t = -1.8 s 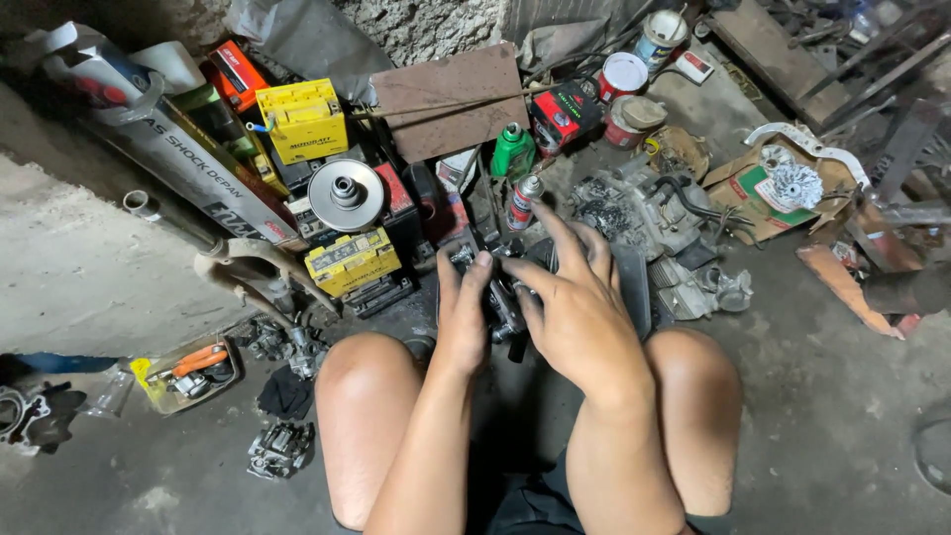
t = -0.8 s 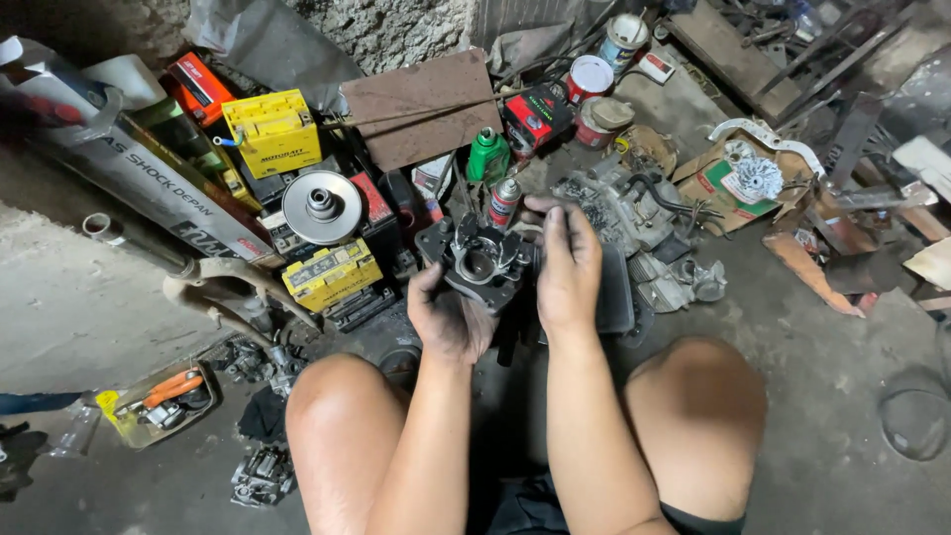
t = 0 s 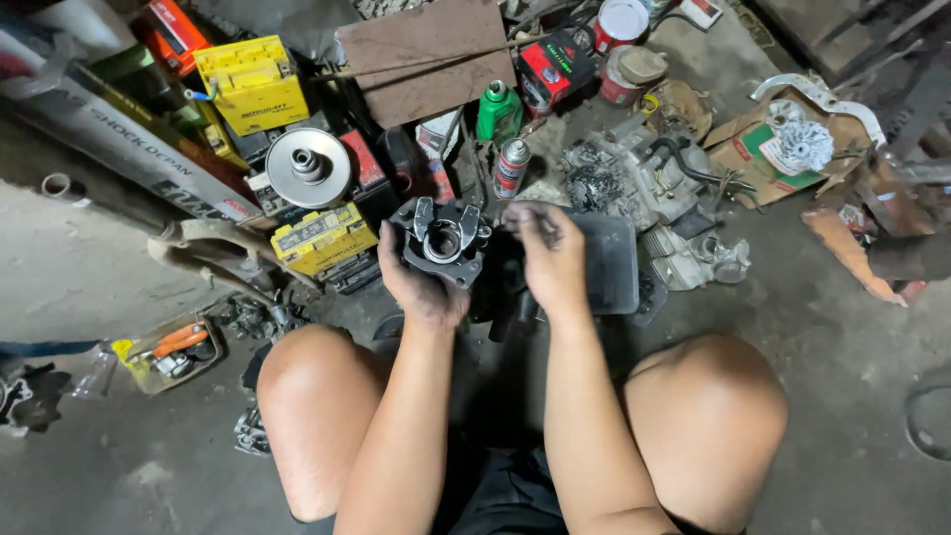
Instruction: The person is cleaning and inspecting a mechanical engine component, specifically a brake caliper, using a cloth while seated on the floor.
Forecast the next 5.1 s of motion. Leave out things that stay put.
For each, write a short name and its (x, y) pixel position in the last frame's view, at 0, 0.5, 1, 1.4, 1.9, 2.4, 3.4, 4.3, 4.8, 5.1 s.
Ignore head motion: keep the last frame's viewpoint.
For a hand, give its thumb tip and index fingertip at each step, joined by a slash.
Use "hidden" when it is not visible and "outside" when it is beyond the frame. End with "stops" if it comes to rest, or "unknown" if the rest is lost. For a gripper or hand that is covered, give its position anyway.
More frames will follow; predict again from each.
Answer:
black brake caliper: (443, 241) (442, 235) (420, 260) (413, 272) (420, 263) (416, 265) (435, 255) stops
dark green cloth: hidden hidden (495, 262) (491, 255) (502, 265) (523, 265) (576, 263) stops
left hand: (381, 225)/(410, 209) (383, 218)/(410, 209) (364, 248)/(395, 229) (359, 263)/(385, 241) (368, 255)/(395, 235) (364, 255)/(384, 243) (372, 251)/(410, 228) (364, 251)/(398, 227) (370, 251)/(403, 231) (370, 251)/(403, 234)
right hand: (523, 214)/(514, 208) (523, 216)/(513, 208) (488, 277)/(507, 237) (507, 261)/(518, 239) (518, 255)/(536, 238) (556, 239)/(557, 215) (508, 268)/(521, 242) (519, 269)/(525, 256) (508, 265)/(524, 260) (509, 263)/(522, 256)

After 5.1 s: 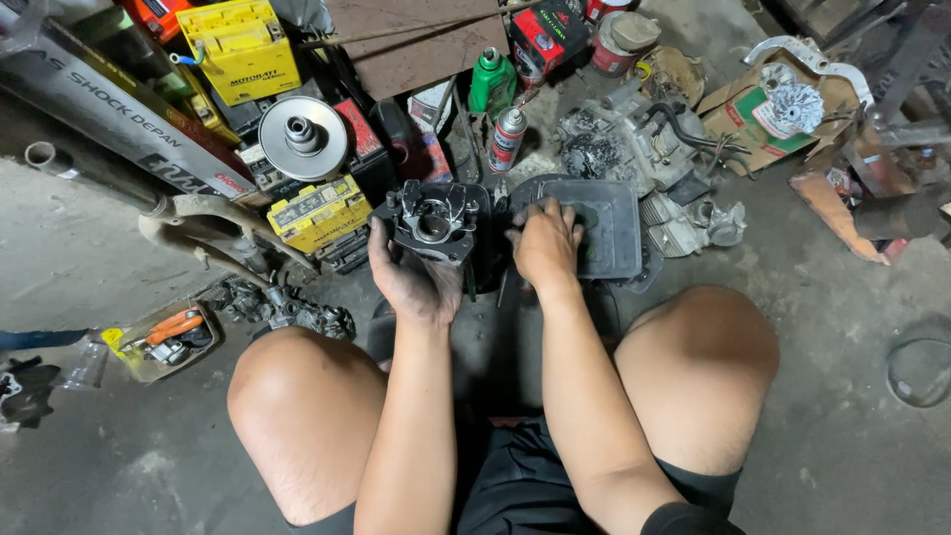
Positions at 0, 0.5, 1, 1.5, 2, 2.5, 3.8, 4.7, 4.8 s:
black brake caliper: (431, 223) (433, 221) (439, 218) (456, 217) (472, 212) (466, 214) (430, 217) (421, 215) (422, 215)
dark grooved brake pad: hidden hidden hidden hidden hidden hidden (544, 196) (507, 197) (506, 200)
left hand: (369, 215)/(402, 198) (371, 216)/(404, 197) (380, 209)/(410, 196) (402, 204)/(428, 197) (426, 190)/(454, 186) (413, 199)/(438, 196) (372, 209)/(403, 191) (347, 214)/(396, 170) (349, 220)/(397, 174)
right hand: (508, 236)/(521, 229) (520, 210)/(528, 209) (593, 190)/(598, 195) (610, 207)/(607, 207) (591, 241)/(603, 239) (594, 236)/(611, 241) (523, 188)/(529, 184) (552, 189)/(554, 161) (552, 193)/(551, 166)

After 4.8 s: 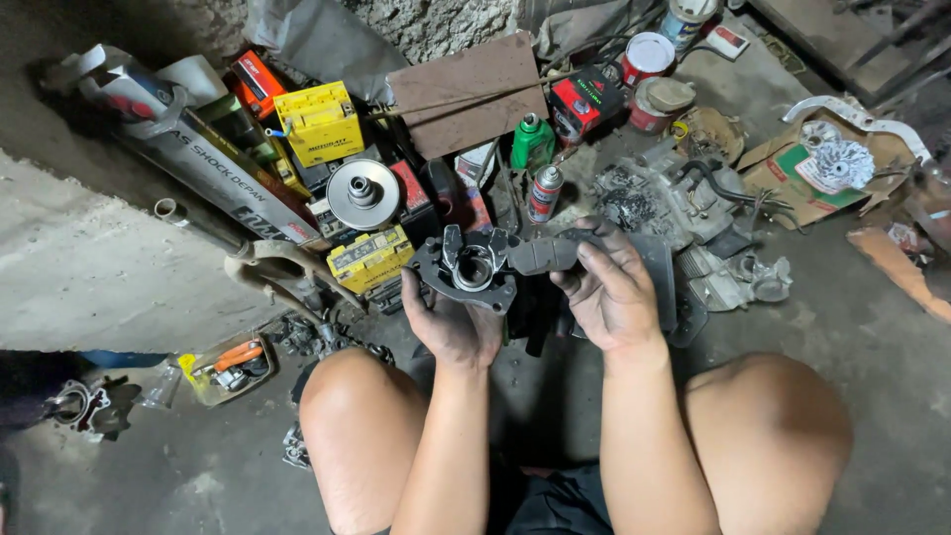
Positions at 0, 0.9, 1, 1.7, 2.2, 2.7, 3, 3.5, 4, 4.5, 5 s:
black brake caliper: (467, 269) (469, 262) (472, 261) (484, 272) (481, 269) (483, 270) (479, 270) (478, 272) (475, 269) (489, 262) (500, 269)
dark grooved brake pad: (544, 254) (496, 292) (496, 292) (496, 279) (495, 273) (496, 273) (493, 273) (488, 273) (485, 275) (498, 269) (508, 277)
left hand: (403, 274)/(446, 233) (414, 273)/(446, 238) (412, 273)/(444, 237) (419, 278)/(453, 242) (506, 278)/(470, 249) (510, 277)/(466, 245) (496, 274)/(465, 246) (491, 284)/(469, 253) (411, 296)/(450, 246) (428, 276)/(465, 237) (439, 270)/(474, 236)
right hand: (587, 248)/(586, 223) (532, 285)/(535, 261) (531, 286)/(537, 262) (530, 279)/(540, 258) (530, 275)/(542, 256) (532, 270)/(536, 254) (535, 269)/(541, 259) (533, 267)/(538, 258) (566, 252)/(560, 271) (560, 251)/(556, 238) (568, 251)/(565, 240)

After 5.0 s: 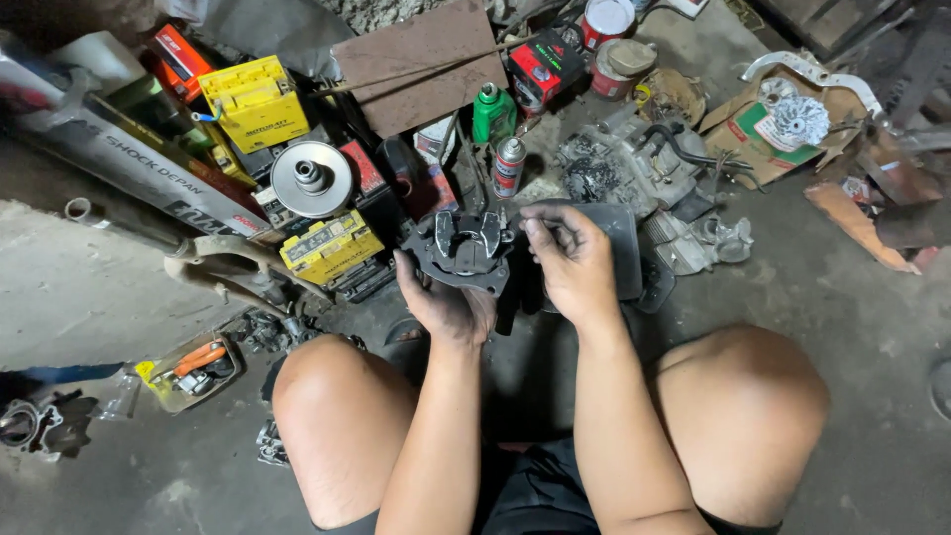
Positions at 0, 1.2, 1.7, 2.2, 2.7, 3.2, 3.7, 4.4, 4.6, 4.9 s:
black brake caliper: (461, 250) (523, 262) (520, 256) (501, 253) (483, 249) (457, 250) (449, 245) (429, 258) (440, 249) (442, 254)
gray plastic tray: (609, 250) (594, 246) (587, 256) stops
dark grooved brake pad: (470, 257) (528, 266) (523, 260) (507, 257) (498, 255) hidden hidden (450, 258) (461, 250) (460, 250)
brake pad with gray metal backing: hidden hidden (610, 223) (584, 205) (536, 195) (493, 231) (452, 289) (411, 284) (416, 281) (445, 254)
left hand: (395, 255)/(431, 216) (473, 244)/(513, 223) (465, 233)/(506, 218) (438, 235)/(482, 215) (419, 248)/(454, 218) (409, 266)/(415, 228) (419, 280)/(410, 244) (399, 293)/(396, 282) (385, 285)/(381, 251) (396, 281)/(397, 238)
right hand: (530, 226)/(526, 215) (588, 282)/(589, 274) (616, 239)/(614, 245) (636, 206)/(618, 207) (568, 207)/(576, 198) (524, 243)/(531, 225) (454, 286)/(432, 280) (410, 321)/(396, 329) (420, 312)/(407, 304) (472, 276)/(481, 260)

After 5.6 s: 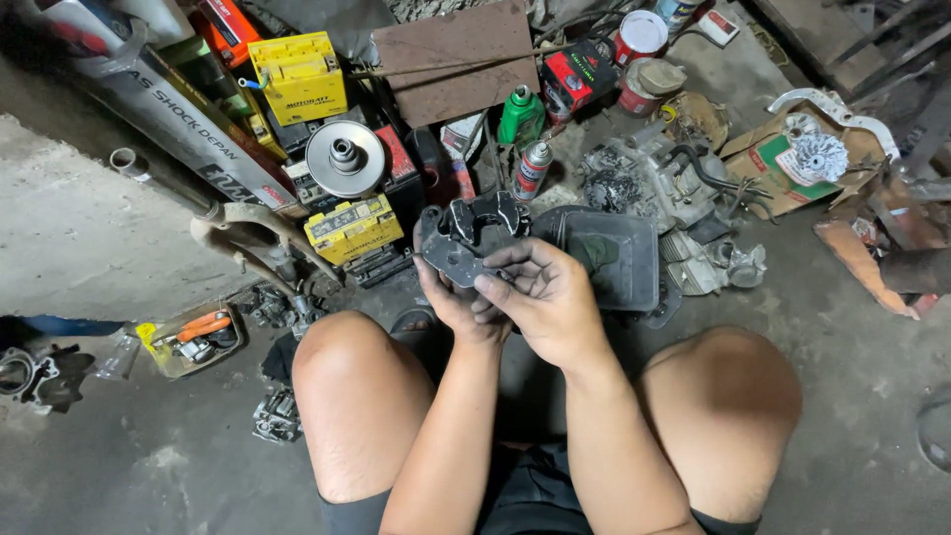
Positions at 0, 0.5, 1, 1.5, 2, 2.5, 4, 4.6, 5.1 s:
brake pad with gray metal backing: (456, 263) (453, 272) (454, 271) (461, 267) (460, 270) (468, 268) (496, 241) stops
left hand: (397, 249)/(444, 232) (387, 254)/(441, 230) (379, 258)/(450, 236) (389, 250)/(454, 238) (409, 256)/(482, 248) (400, 249)/(451, 219) (459, 234)/(451, 209) (466, 236)/(446, 213) (470, 237)/(450, 210)
right hand: (483, 284)/(489, 264) (482, 293)/(487, 280) (486, 285)/(490, 275) (499, 269)/(500, 252) (497, 272)/(498, 267) (508, 262)/(507, 255) (538, 230)/(543, 217) (541, 230)/(545, 221) (546, 229)/(551, 222)

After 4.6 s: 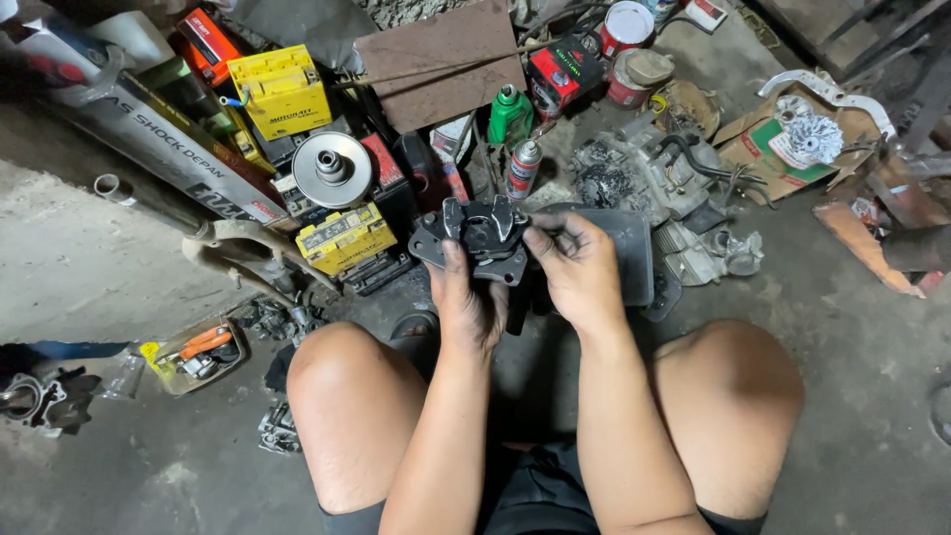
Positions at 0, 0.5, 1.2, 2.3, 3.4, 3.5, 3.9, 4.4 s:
left hand: (452, 242)/(433, 220) (456, 243)/(436, 217) (442, 245)/(453, 217) (505, 261)/(443, 227) (494, 265)/(428, 223) (495, 264)/(429, 222) (497, 262)/(428, 223) (496, 259)/(434, 216)
right hand: (526, 232)/(531, 223) (532, 232)/(537, 224) (530, 233)/(535, 221) (531, 236)/(533, 222) (530, 236)/(533, 220) (528, 236)/(530, 218) (518, 263)/(533, 219) (527, 243)/(537, 219)

